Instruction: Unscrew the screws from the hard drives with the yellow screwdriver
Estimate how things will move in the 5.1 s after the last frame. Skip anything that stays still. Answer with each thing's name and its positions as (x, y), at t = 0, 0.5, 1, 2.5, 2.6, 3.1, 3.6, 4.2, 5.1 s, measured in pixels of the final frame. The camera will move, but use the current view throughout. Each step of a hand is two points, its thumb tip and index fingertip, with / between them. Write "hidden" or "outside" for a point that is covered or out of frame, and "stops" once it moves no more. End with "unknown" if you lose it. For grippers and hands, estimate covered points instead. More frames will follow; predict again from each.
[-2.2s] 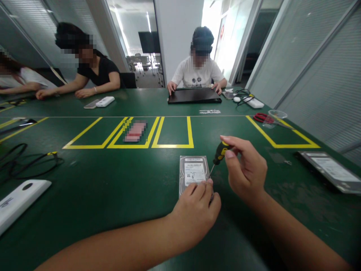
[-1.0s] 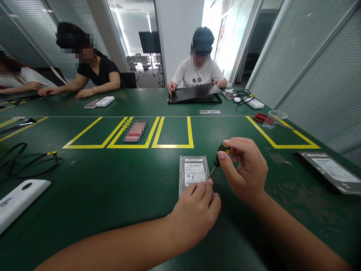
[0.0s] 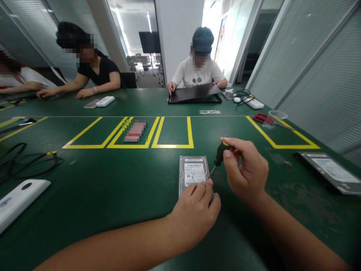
right hand: (225, 153)/(223, 141) (221, 154)/(223, 143) (221, 154)/(224, 144) (223, 152)/(223, 142) (225, 153)/(224, 141) (226, 153)/(224, 141) (224, 153)/(224, 143) (227, 153)/(223, 142) (214, 157)/(216, 148)

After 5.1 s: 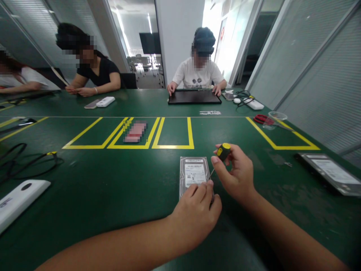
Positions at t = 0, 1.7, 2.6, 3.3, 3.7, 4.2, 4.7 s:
yellow and black screwdriver: (219, 158) (226, 141) (221, 153) (218, 154) (225, 166) stops
right hand: (215, 158)/(217, 149) (221, 147)/(221, 135) (220, 163)/(216, 159) (218, 165)/(217, 160) (242, 165)/(242, 165) (295, 174)/(298, 172) (290, 169)/(291, 167)

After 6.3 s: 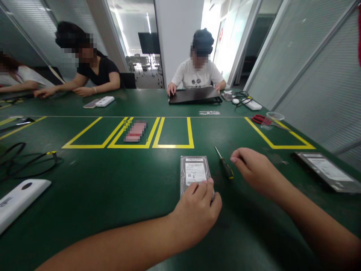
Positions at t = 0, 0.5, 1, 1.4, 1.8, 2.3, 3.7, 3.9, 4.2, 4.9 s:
silver hard drive with white label: (196, 176) (195, 175) (196, 167) (196, 167) (196, 167) (196, 167) (196, 177) (196, 176) (198, 174) (201, 172)
left hand: (217, 204)/(218, 193) (218, 205)/(219, 194) (208, 191)/(212, 183) (207, 183)/(210, 182) (207, 181)/(210, 178) (206, 178)/(208, 180) (179, 163)/(179, 166) (180, 164)/(180, 167) (183, 164)/(183, 168) (188, 165)/(186, 170)
right hand: (233, 158)/(234, 163) (209, 166)/(208, 171) (208, 176)/(211, 182) (209, 181)/(211, 187) (210, 178)/(212, 184) (210, 174)/(210, 179) (192, 203)/(187, 185) (192, 202)/(188, 185) (196, 198)/(191, 184) (202, 194)/(195, 182)

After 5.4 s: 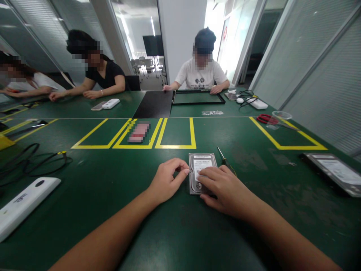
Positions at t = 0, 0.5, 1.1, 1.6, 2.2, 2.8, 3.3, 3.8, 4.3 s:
yellow and black screwdriver: (225, 161) (225, 161) (225, 161) (225, 161) (225, 161) (222, 155) (225, 163) (231, 159) (237, 148)
left hand: (188, 169)/(188, 172) (190, 190)/(191, 192) (189, 193)/(190, 196) (191, 193)/(189, 196) (192, 194)/(187, 196) (189, 193)/(190, 195) stops
right hand: (203, 194)/(196, 181) (203, 195)/(196, 182) (203, 195)/(196, 182) (203, 196)/(198, 184) (201, 192)/(199, 182) (224, 164)/(226, 166) (230, 171)/(231, 169) (236, 165)/(238, 164) (240, 149)/(242, 141)

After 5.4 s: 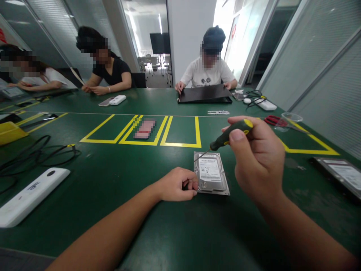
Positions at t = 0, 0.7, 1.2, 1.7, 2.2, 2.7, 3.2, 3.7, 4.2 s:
yellow and black screwdriver: (223, 139) (212, 164) (206, 167) (206, 167) (204, 168) (204, 171) stops
right hand: (234, 130)/(228, 120) (213, 160)/(211, 151) (204, 166)/(203, 158) (202, 166)/(202, 158) (200, 170)/(197, 158) (201, 177)/(193, 154) (203, 180)/(197, 164) (204, 170)/(202, 159) (202, 173)/(203, 161)

